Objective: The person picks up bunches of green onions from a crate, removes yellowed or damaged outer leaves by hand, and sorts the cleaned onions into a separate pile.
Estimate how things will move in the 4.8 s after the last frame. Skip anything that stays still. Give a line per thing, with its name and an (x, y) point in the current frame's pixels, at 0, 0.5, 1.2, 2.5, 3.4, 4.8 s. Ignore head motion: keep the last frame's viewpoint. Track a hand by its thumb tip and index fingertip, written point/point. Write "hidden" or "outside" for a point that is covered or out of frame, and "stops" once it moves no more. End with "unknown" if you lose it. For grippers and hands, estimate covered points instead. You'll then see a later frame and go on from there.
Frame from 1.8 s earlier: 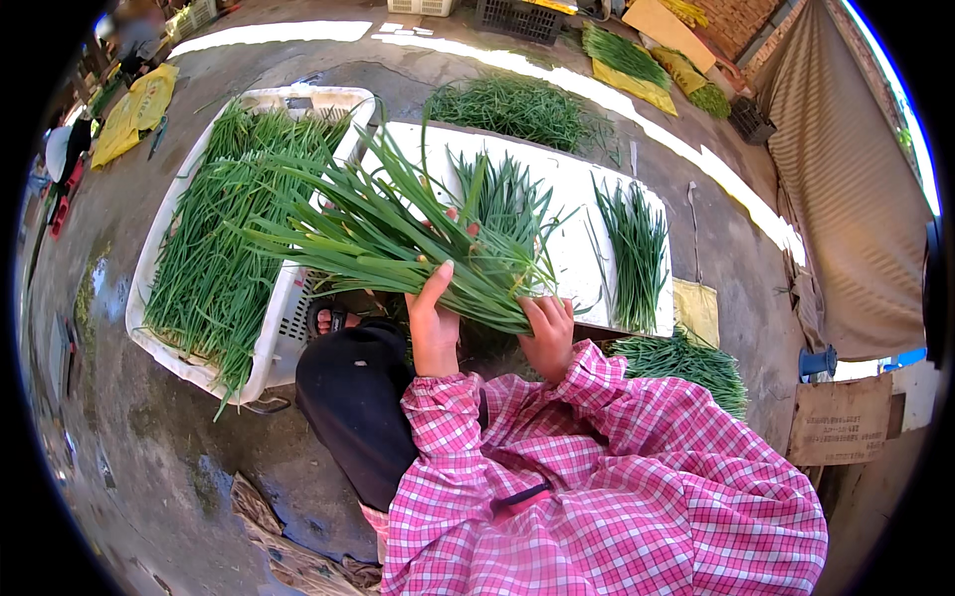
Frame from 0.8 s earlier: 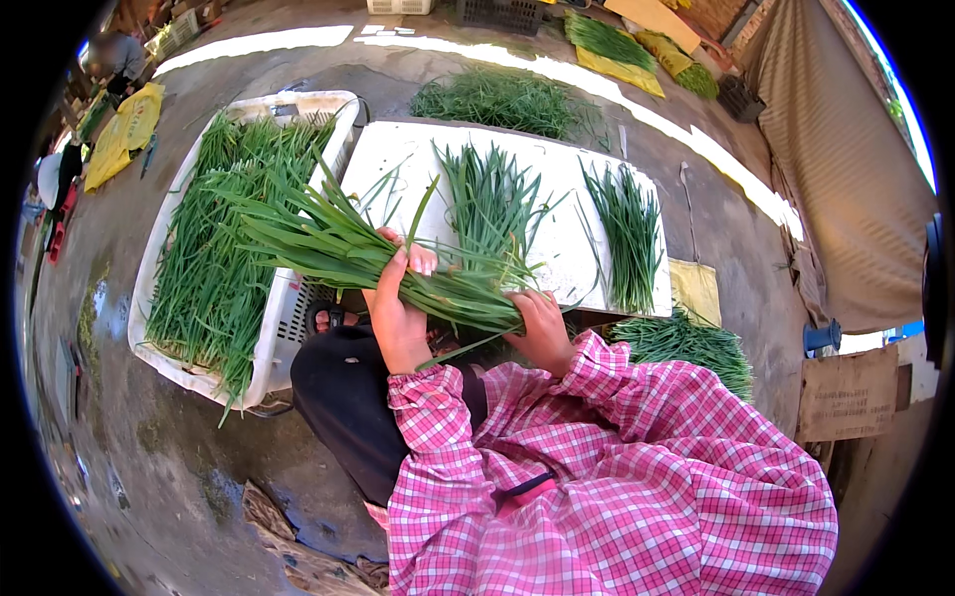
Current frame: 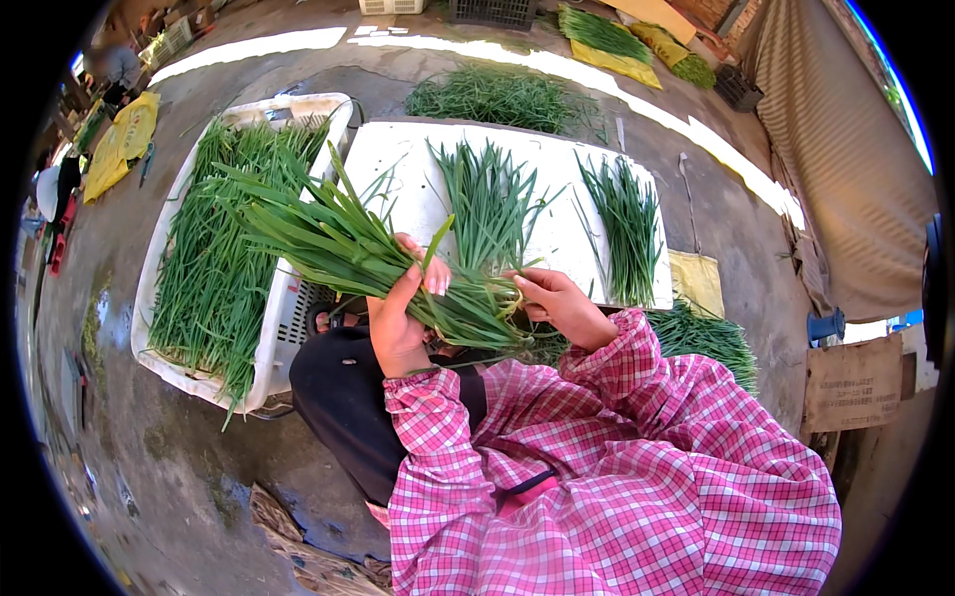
bunch of green onions: (380, 268) (371, 289) (364, 302) (363, 339) (357, 359) (352, 395)
left hand: (415, 269)/(414, 242) (340, 261)/(336, 248) (310, 272)/(309, 260) (301, 333)/(312, 313) (259, 370)/(274, 346) (270, 435)/(277, 414)
right hand: (520, 279)/(501, 282) (614, 253)/(598, 248) (558, 266)/(575, 243) (521, 292)/(508, 278) (502, 357)/(509, 340) (457, 320)/(467, 309)

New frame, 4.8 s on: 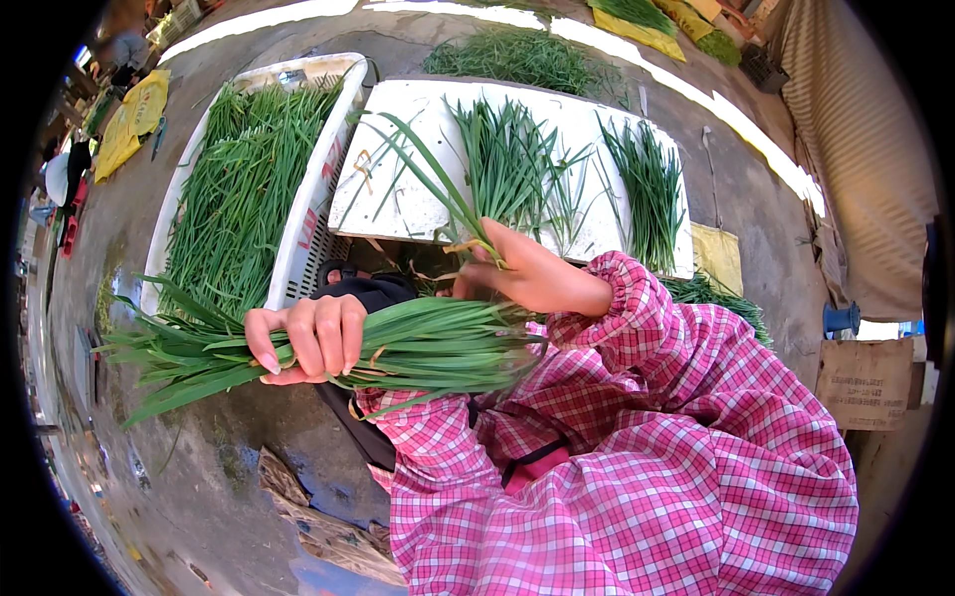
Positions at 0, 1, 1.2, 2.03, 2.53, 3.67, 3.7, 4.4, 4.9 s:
bunch of green onions: (351, 343) (346, 335) (341, 326) (339, 346) (338, 321) (365, 275) stops
left hand: (262, 386)/(269, 362) (267, 372)/(279, 346) (279, 360)/(295, 332) (203, 383)/(203, 370) (209, 349)/(207, 310) (276, 267)/(303, 258) (276, 267)/(300, 257) (260, 284)/(280, 279) (272, 273)/(288, 264)
right hand: (469, 270)/(480, 259) (483, 291)/(497, 269) (472, 284)/(484, 269) (567, 258)/(555, 250) (669, 155)/(658, 153) (527, 199)/(521, 185) (527, 203)/(521, 188) (561, 215)/(551, 209) (513, 226)/(513, 228)

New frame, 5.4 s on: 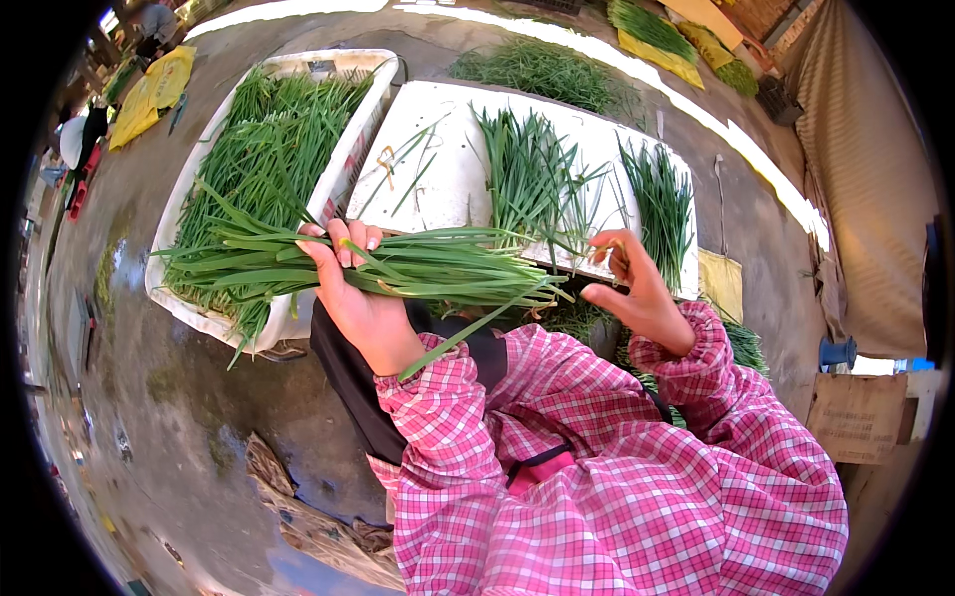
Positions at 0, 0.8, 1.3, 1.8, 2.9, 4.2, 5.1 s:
bunch of green onions: (380, 264) (387, 229) (407, 245) (396, 262) (372, 274) (340, 319) (353, 348)
left hand: (301, 245)/(318, 235) (396, 201)/(409, 207) (376, 209)/(396, 229) (296, 251)/(320, 255) (270, 282)/(302, 290) (213, 360)/(235, 373) (239, 364)/(240, 342)
right hand: (582, 290)/(592, 246) (483, 226)/(481, 221) (607, 306)/(601, 295) (629, 288)/(634, 283) (612, 260)/(613, 262) (563, 332)/(550, 293) (467, 318)/(468, 315)

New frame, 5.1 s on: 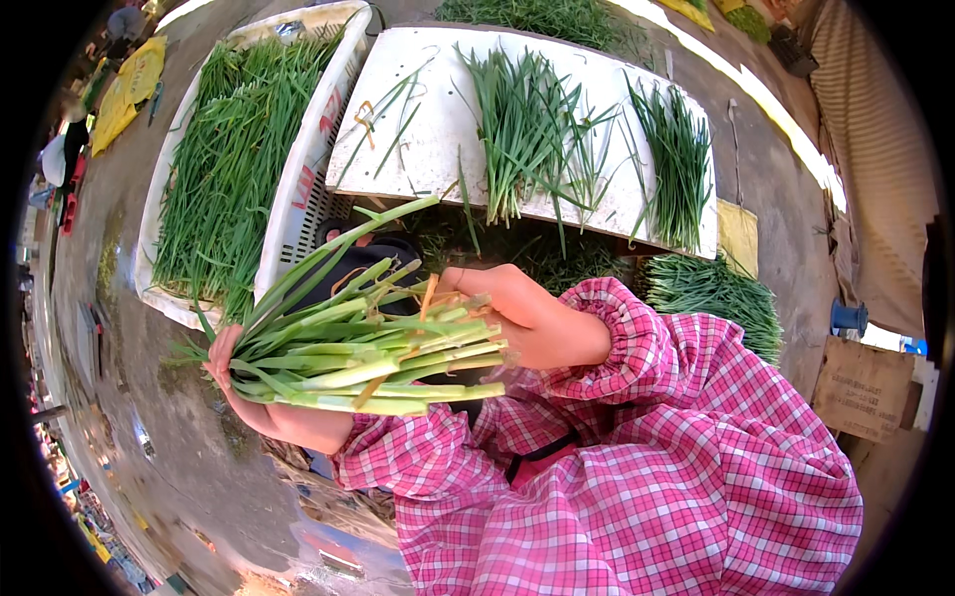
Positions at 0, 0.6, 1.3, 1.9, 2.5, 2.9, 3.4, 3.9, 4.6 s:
bunch of green onions: (336, 343) (330, 357) (254, 399) (245, 399) (283, 383) (293, 370) (294, 383) (298, 384) (294, 394)
left hand: (223, 381)/(220, 358) (186, 400)/(212, 412) (209, 418)/(218, 409) (210, 403)/(219, 398) (216, 378)/(222, 383) (228, 355)/(233, 355) (244, 364)/(260, 352) (249, 369)/(269, 356) (231, 383)/(245, 377)
right hand: (442, 327)/(442, 321) (533, 317)/(503, 250) (513, 305)/(508, 292) (556, 224)/(560, 227) (575, 279)/(532, 230) (509, 307)/(475, 293) (504, 316)/(497, 309) (518, 298)/(515, 292) (561, 289)/(553, 289)

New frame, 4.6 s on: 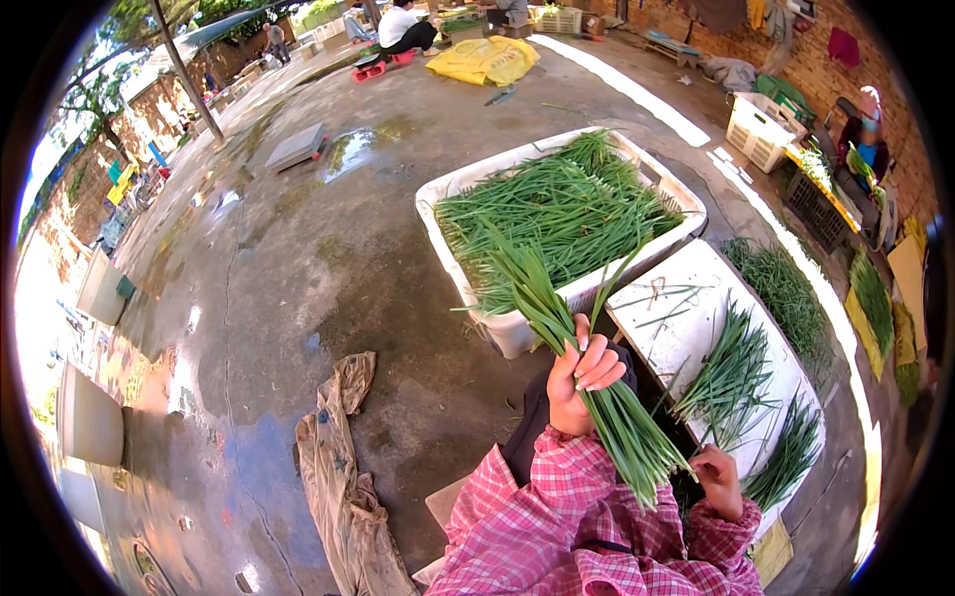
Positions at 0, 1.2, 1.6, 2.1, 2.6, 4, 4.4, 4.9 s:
bunch of green onions: (594, 380) (605, 371) (606, 369) (607, 367) (595, 375) (586, 420) (598, 412) (613, 405)
left hand: (564, 338)/(576, 345) (600, 336)/(608, 339) unknown
right hand: (693, 469)/(691, 464) (678, 479)/(679, 458) (689, 468)/(693, 459) (707, 464)/(712, 467) (711, 504)/(713, 495) (686, 497)/(678, 452) (674, 470)/(673, 436) (674, 459)/(671, 441)

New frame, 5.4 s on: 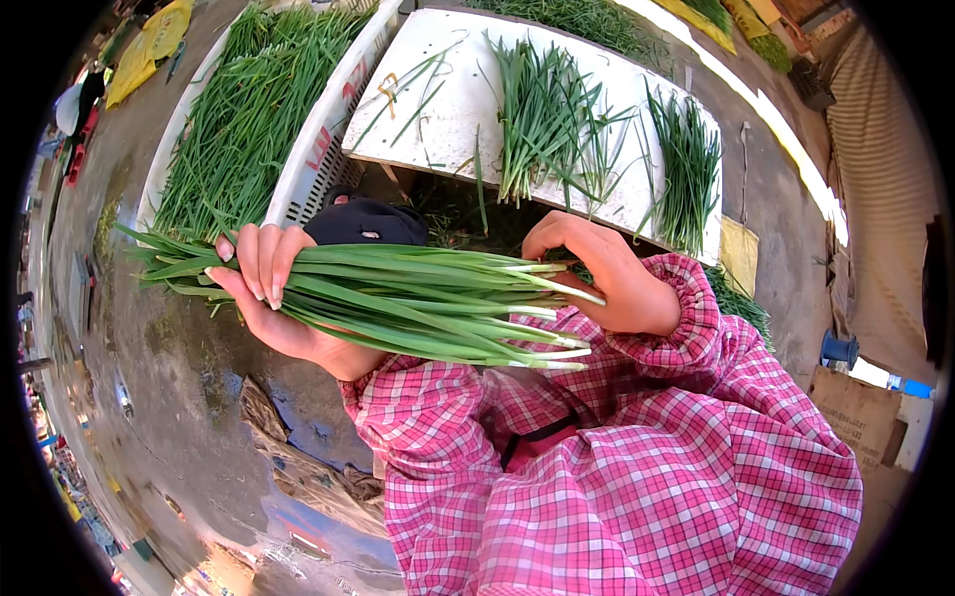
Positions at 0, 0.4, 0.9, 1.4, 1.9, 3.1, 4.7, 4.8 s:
bunch of green onions: (373, 295) (373, 294) (372, 312) (380, 308) (374, 311) (364, 299) (387, 223) (395, 224)
left hand: (207, 271)/(229, 268) (212, 262)/(232, 262) (209, 285)/(230, 298) (212, 274)/(227, 276) (208, 283)/(220, 277) (212, 268)/(231, 264) (450, 197)/(424, 179) (453, 193)/(433, 175)
right hand: (543, 281)/(531, 252) (543, 294)/(528, 254) (628, 255)/(602, 222) (663, 253)/(631, 250) (589, 324)/(572, 284) (541, 287)/(512, 272) (574, 343)/(541, 221) (558, 345)/(527, 220)

